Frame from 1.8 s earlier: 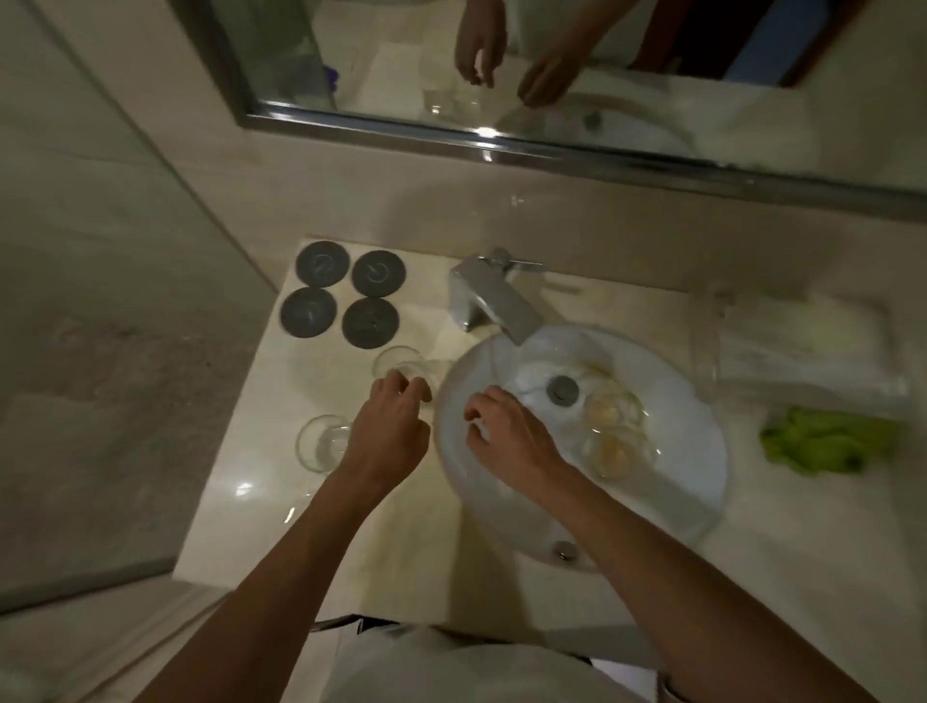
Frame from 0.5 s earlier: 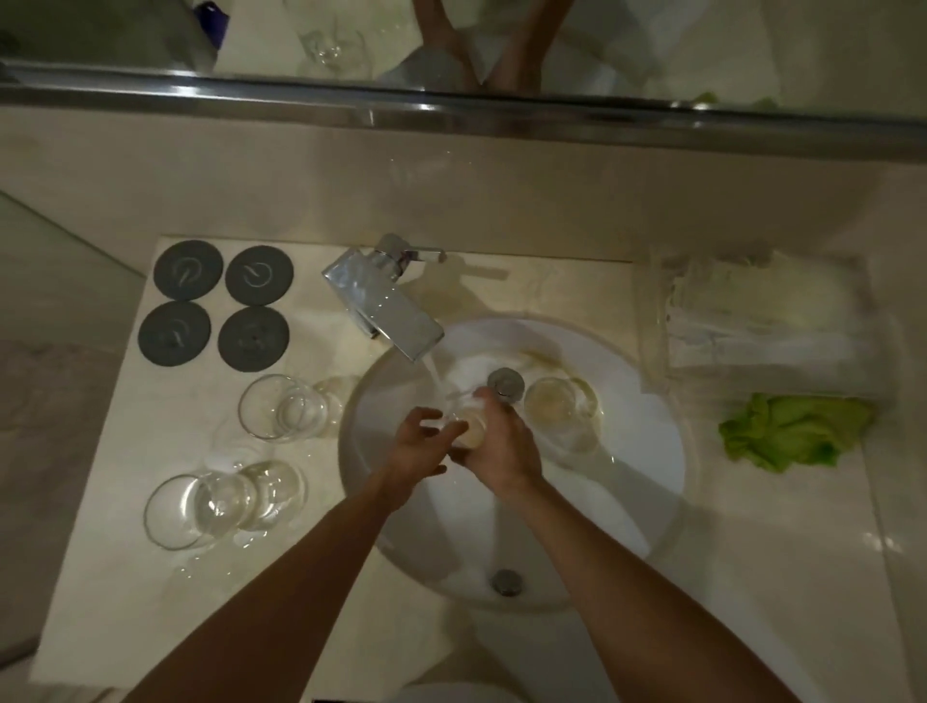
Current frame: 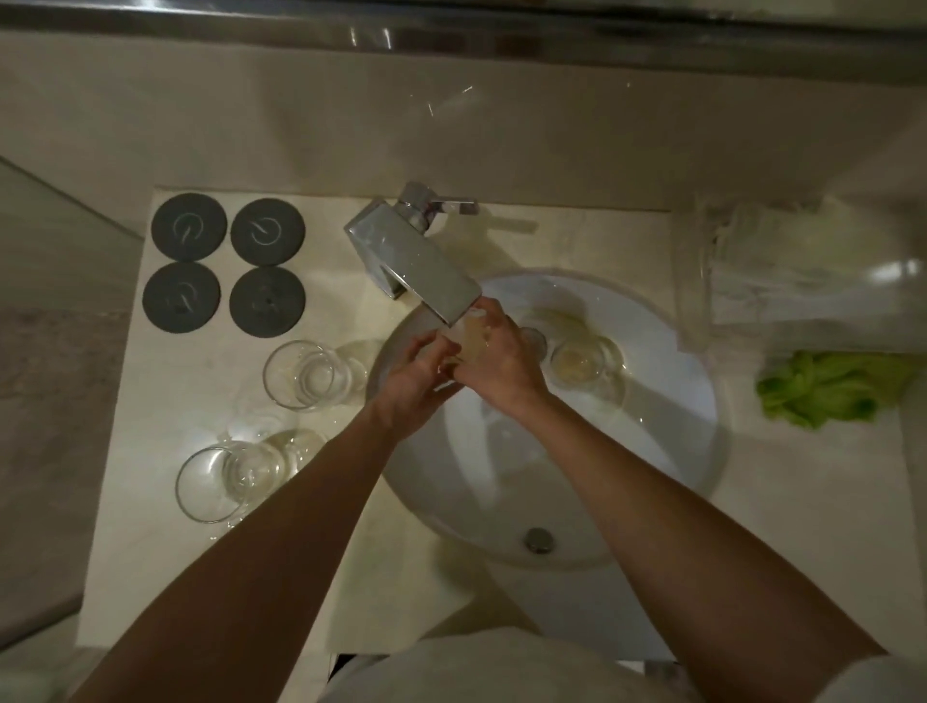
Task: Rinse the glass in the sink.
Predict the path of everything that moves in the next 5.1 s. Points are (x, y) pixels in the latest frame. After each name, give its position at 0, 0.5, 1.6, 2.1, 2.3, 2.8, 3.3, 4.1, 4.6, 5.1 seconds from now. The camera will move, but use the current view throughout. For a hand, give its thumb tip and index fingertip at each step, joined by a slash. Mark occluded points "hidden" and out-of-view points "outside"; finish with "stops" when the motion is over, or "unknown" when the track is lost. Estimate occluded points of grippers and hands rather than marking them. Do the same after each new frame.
clear drinking glass: (471, 341) (467, 337) (447, 350) (431, 364) (438, 362) (442, 356) (453, 352) (461, 346) (458, 336) (447, 344)
left hand: (460, 347)/(455, 338) (454, 351)/(457, 344) (410, 357)/(428, 349) (414, 364)/(437, 362) (408, 353)/(438, 354) (427, 341)/(449, 352) (440, 318)/(464, 326) (459, 346)/(452, 318) (468, 340)/(452, 306) (452, 345)/(436, 312)
right hand: (445, 365)/(469, 307) (443, 364)/(474, 305) (420, 367)/(458, 318) (458, 325)/(431, 367) (452, 323)/(448, 342) (444, 319)/(453, 337) (435, 333)/(485, 316) (475, 339)/(477, 322) (464, 320)/(467, 314) (463, 321)/(451, 321)

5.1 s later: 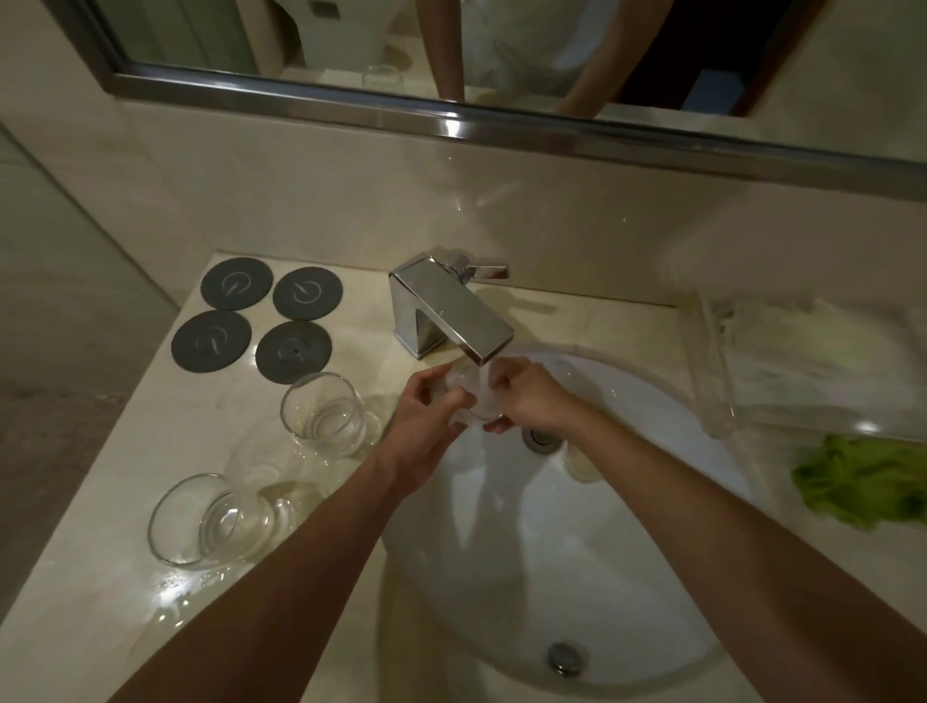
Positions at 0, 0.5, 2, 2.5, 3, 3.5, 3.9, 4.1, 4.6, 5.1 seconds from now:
clear drinking glass: (472, 390) (488, 394) (501, 419) (501, 419) (507, 429) (495, 425) (496, 431) (495, 418) (481, 459) (490, 395)
left hand: (474, 398)/(459, 372) (495, 396)/(474, 372) (480, 418)/(484, 394) (489, 381)/(477, 402) (476, 412)/(498, 407) (472, 402)/(483, 410) (460, 413)/(464, 425) (463, 404)/(460, 412) (441, 432)/(449, 438) (431, 474)/(442, 473)
right hand: (484, 382)/(472, 382) (501, 382)/(489, 370) (498, 407)/(497, 407) (502, 405)/(499, 416) (497, 402)/(486, 419) (498, 399)/(482, 415) (490, 409)/(478, 413) (461, 460)/(489, 389) (465, 430)/(466, 441) (454, 385)/(492, 383)

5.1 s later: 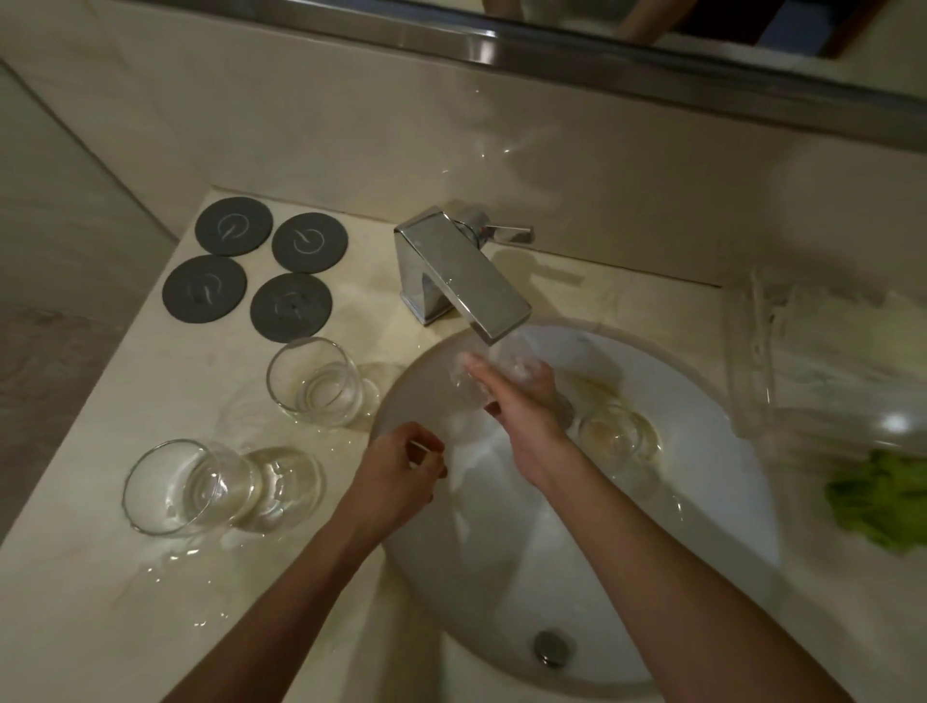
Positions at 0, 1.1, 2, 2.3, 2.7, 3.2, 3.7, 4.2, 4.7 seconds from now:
clear drinking glass: (500, 373) (326, 515) (289, 500) stops
clear drinking glass: (611, 433) (611, 433) (611, 433) (611, 433) (600, 429) (493, 385) (505, 396) (492, 393) (476, 392)
left hand: (429, 451)/(441, 452) (289, 560)/(286, 550) (515, 464)/(510, 468) (598, 467)/(589, 464) (555, 457)/(549, 460) (473, 412)/(450, 405) (444, 402)/(439, 397) (450, 410)/(446, 403) (432, 391)/(456, 407)
right hand: (461, 360)/(504, 358) (286, 573)/(337, 450) (563, 473)/(564, 434) (617, 486)/(652, 429) (565, 449)/(611, 406) (465, 417)/(504, 360) (471, 424)/(510, 369) (465, 414)/(510, 369) (433, 405)/(464, 389)

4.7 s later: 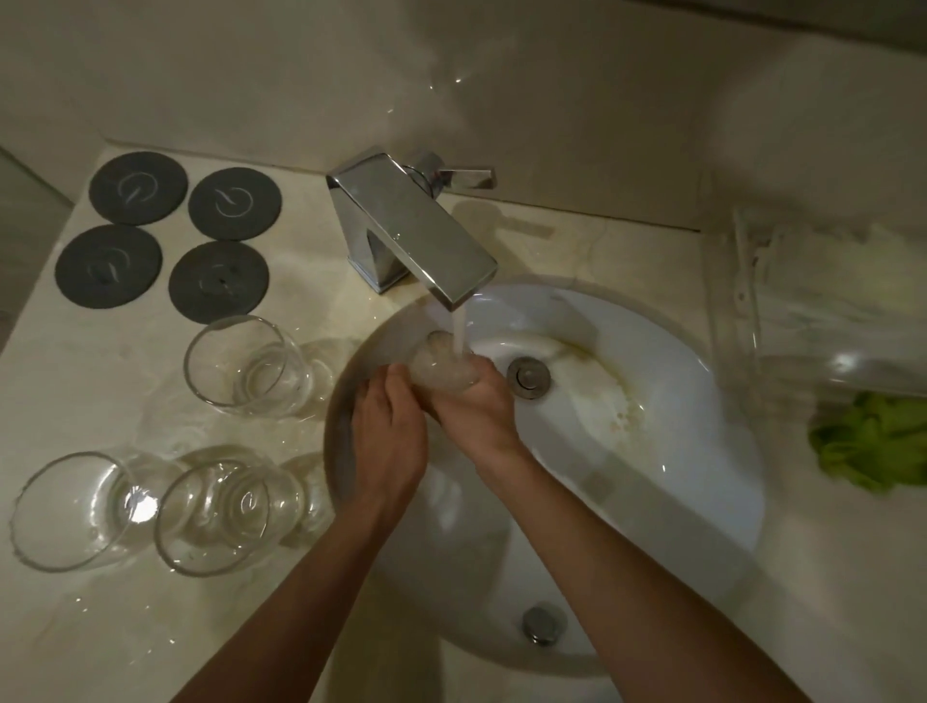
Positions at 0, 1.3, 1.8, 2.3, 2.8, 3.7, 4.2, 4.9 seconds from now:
clear drinking glass: (443, 364) (481, 374) (479, 361) (486, 361) (466, 361) (479, 346) (463, 364) (469, 358)
left hand: (392, 367)/(421, 383) (476, 390)/(485, 382) (465, 374)/(468, 345) (475, 378)/(484, 360) (439, 336)/(453, 332) (488, 327)/(484, 331) (452, 345)/(460, 336) (453, 376)/(463, 360)
right hand: (396, 383)/(431, 362) (447, 403)/(493, 334) (451, 391)/(495, 320) (448, 400)/(486, 334) (463, 370)/(453, 343) (497, 341)/(490, 349) (465, 354)/(457, 347) (435, 407)/(459, 332)

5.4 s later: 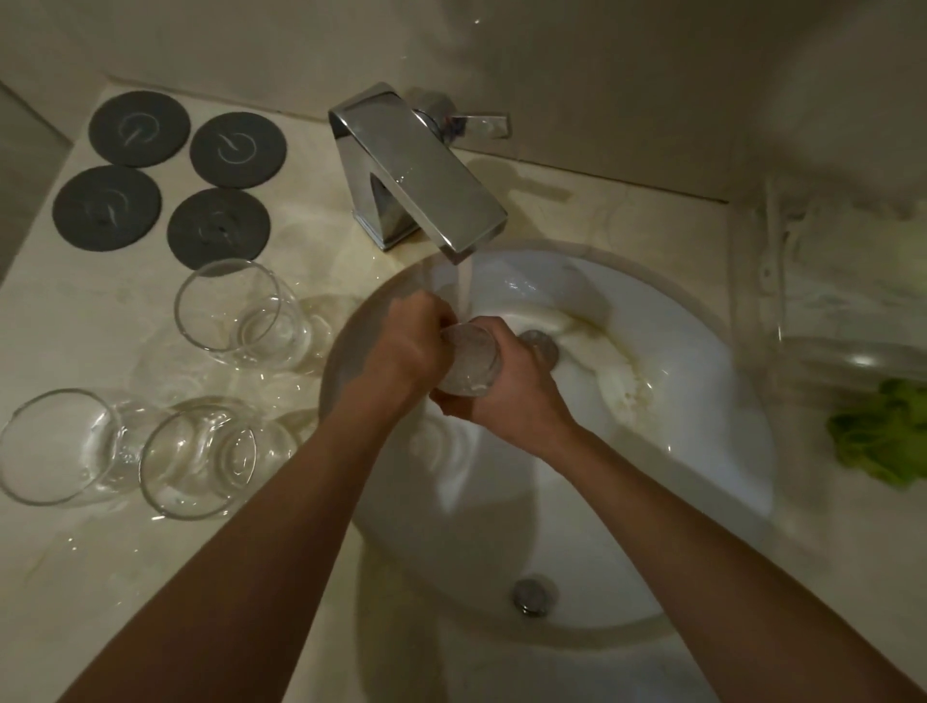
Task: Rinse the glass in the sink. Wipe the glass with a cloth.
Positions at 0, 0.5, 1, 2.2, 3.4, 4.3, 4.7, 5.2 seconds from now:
clear drinking glass: (468, 359) (486, 351) (453, 324) (471, 315) (460, 312) (585, 410) (468, 596) (237, 655)
left hand: (440, 335)/(455, 339) (469, 330)/(475, 337) (480, 332)/(444, 296) (411, 332)/(419, 328) (494, 159)/(506, 84) (426, 322)/(415, 302) (271, 561)/(263, 575) (147, 621)/(136, 629)
right hand: (428, 399)/(458, 334) (510, 304)/(489, 335) (488, 265)/(452, 294) (423, 350)/(477, 291) (409, 347)/(475, 287) (613, 362)/(537, 431) (393, 630)/(470, 486) (270, 670)/(250, 540)

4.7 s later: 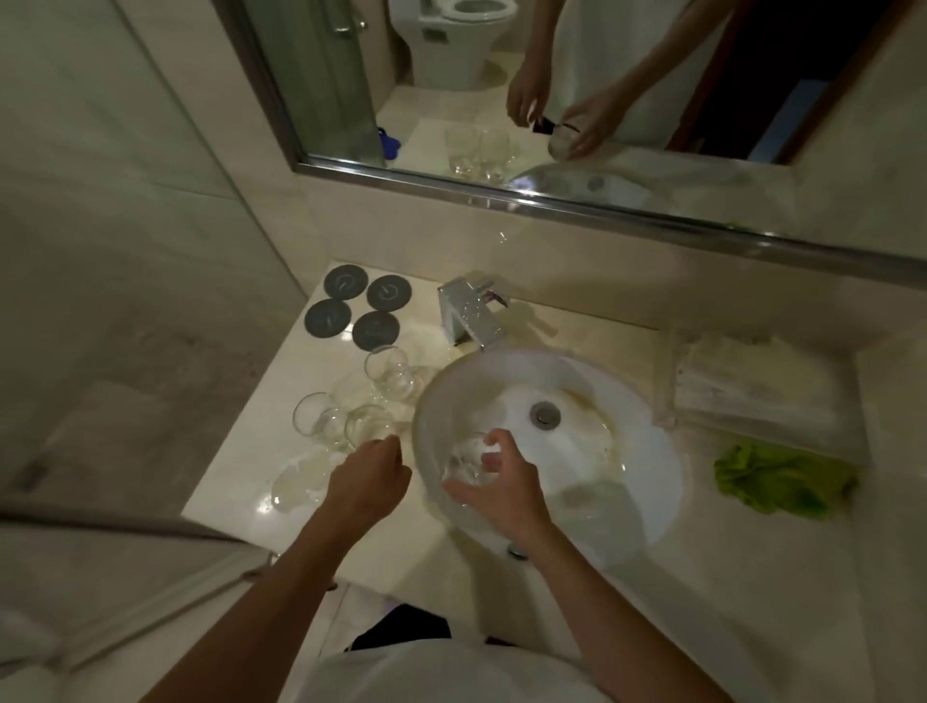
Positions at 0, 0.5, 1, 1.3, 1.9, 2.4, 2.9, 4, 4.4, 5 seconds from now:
clear drinking glass: (469, 462) (380, 494) (380, 496) (380, 496) (380, 496) (380, 496) (380, 496) (380, 496) (392, 480) (491, 440)
green cloth: (782, 480) (782, 480) (782, 480) (782, 480) (771, 473) (688, 516) (631, 526) (458, 461) (518, 495) (568, 502)
left hand: (396, 462)/(392, 467) (341, 487)/(336, 491) (364, 453)/(354, 460) (454, 437)/(446, 442) (635, 436)/(627, 439) (560, 434)/(556, 436) (470, 440)/(466, 445) (407, 517)/(386, 466) (430, 511)/(405, 464) (501, 415)/(487, 411)
right hand: (441, 481)/(478, 442) (385, 518)/(384, 461) (396, 538)/(398, 464) (494, 483)/(501, 443) (735, 481)/(757, 449) (669, 514)/(677, 505) (640, 476)/(647, 488) (465, 449)/(459, 467) (495, 462)/(526, 461) (578, 455)/(580, 474)

